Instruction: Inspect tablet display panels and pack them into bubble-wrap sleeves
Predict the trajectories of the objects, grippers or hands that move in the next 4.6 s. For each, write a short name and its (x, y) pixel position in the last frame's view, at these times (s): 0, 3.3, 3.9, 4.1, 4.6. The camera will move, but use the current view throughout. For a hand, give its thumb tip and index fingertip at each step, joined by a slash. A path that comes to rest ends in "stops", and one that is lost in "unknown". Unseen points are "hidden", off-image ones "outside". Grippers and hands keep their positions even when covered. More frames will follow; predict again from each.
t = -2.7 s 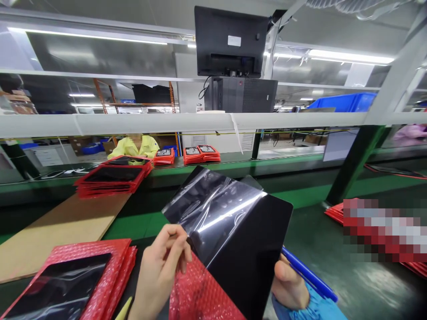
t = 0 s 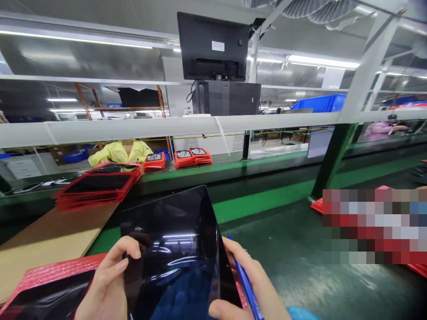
blue pen: (246, 284) (275, 246) (277, 223) (273, 220) (269, 221)
tablet display panel with protective film: (175, 262) (220, 267) (214, 272) stops
right hand: (218, 283)/(210, 237) (242, 223)/(254, 223) (246, 223)/(249, 210) (246, 226)/(247, 213) (241, 225)/(245, 214)

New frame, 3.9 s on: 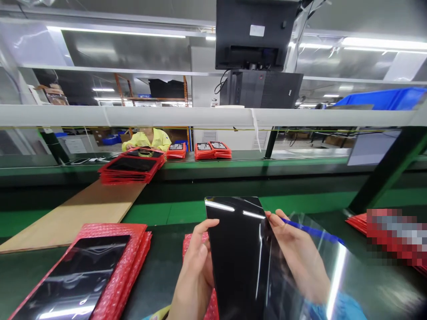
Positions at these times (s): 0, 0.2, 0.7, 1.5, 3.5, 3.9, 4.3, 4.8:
blue pen: (312, 231) (308, 227) (303, 227) (269, 227) hidden (277, 313) outside outside
tablet display panel with protective film: (242, 265) (241, 266) (243, 264) (242, 274) outside (103, 257) stops
red bubble-wrap sleeve: (190, 253) (190, 253) (190, 253) (190, 253) outside (141, 264) stops
left hand: (207, 239)/(214, 220) (210, 236)/(215, 217) (207, 234)/(221, 236) (222, 250)/(202, 217) (81, 273)/(91, 256) (51, 270)/(56, 262) (156, 281)/(156, 265) (187, 301)/(187, 284)
right hand: (274, 225)/(277, 212) (274, 227)/(275, 215) (267, 225)/(272, 215) (254, 218)/(264, 206) unknown

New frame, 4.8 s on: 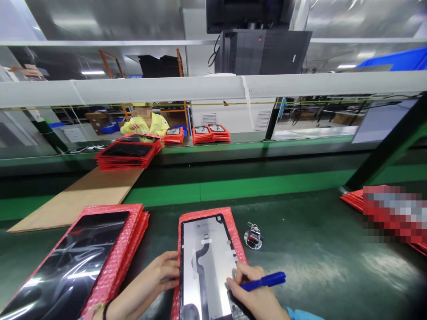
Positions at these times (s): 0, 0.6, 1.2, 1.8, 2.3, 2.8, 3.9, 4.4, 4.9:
blue pen: (262, 283) (280, 263) (300, 252) (269, 217) (284, 227) (296, 249) (261, 258) (286, 255) (284, 253)
tablet display panel with protective film: (207, 268) (210, 264) (214, 234) (197, 198) (217, 205) (229, 204) (182, 191) (178, 210) (195, 221)
left hand: (179, 267)/(181, 254) (199, 247)/(193, 225) (192, 206)/(187, 189) (190, 201)/(188, 192) (212, 236)/(231, 224) (187, 208)/(187, 217) unknown
right hand: (229, 280)/(242, 290) (254, 249)/(247, 249) (258, 230)/(246, 223) (243, 197)/(245, 181) (261, 219)/(245, 197) (275, 239)/(254, 199) (228, 254)/(230, 207) (250, 233)/(243, 221) (240, 228)/(235, 223)

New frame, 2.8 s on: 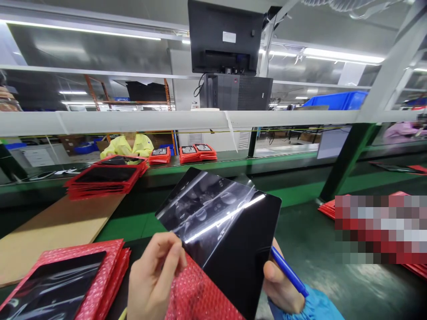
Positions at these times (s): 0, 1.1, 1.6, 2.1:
blue pen: (288, 271) (258, 288) (280, 280) (278, 278)
tablet display panel with protective film: (223, 233) (179, 225) (174, 247) (190, 256)
right hand: (269, 264)/(245, 221) (226, 290)/(224, 234) (245, 261)/(237, 248) (235, 256)/(229, 251)

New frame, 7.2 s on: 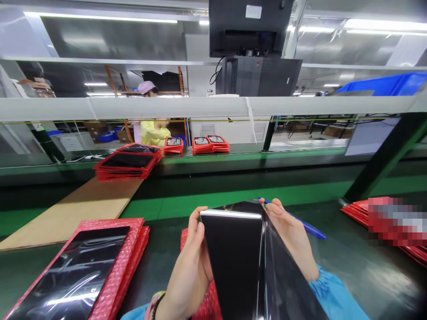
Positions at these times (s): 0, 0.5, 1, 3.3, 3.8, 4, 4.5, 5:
blue pen: (297, 221) (290, 220) (282, 216) hidden hidden (265, 291) (268, 307) (268, 288)
tablet display panel with protective film: (242, 267) (244, 268) (250, 270) (176, 282) outside (63, 291) stops
red bubble-wrap sleeve: (209, 302) (209, 302) (209, 302) (216, 271) (102, 306) (107, 292) stops
left hand: (200, 219)/(201, 207) (210, 225)/(202, 203) (207, 219)/(204, 201) (152, 277)/(152, 246) (25, 273)/(38, 268) (29, 260)/(26, 257) (184, 299)/(183, 277) (189, 278)/(189, 265)
right hand: (272, 209)/(280, 205) (264, 200)/(270, 209) (257, 205)/(261, 199) unknown

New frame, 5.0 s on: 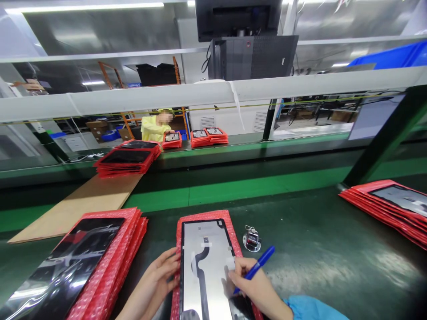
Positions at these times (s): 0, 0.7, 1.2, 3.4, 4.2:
blue pen: (256, 268) (292, 245) (296, 238) (268, 239) (241, 255)
tablet display panel with protective film: (209, 271) (209, 246) (202, 222) (211, 208) (184, 202)
left hand: (180, 261)/(182, 249) (192, 228)/(189, 209) (184, 204)/(178, 183) (192, 227)/(196, 232) (141, 198)/(144, 195)
right hand: (226, 273)/(242, 283) (266, 219)/(251, 218) (248, 217)/(238, 214) (242, 235)/(232, 197) (211, 259)/(209, 202)

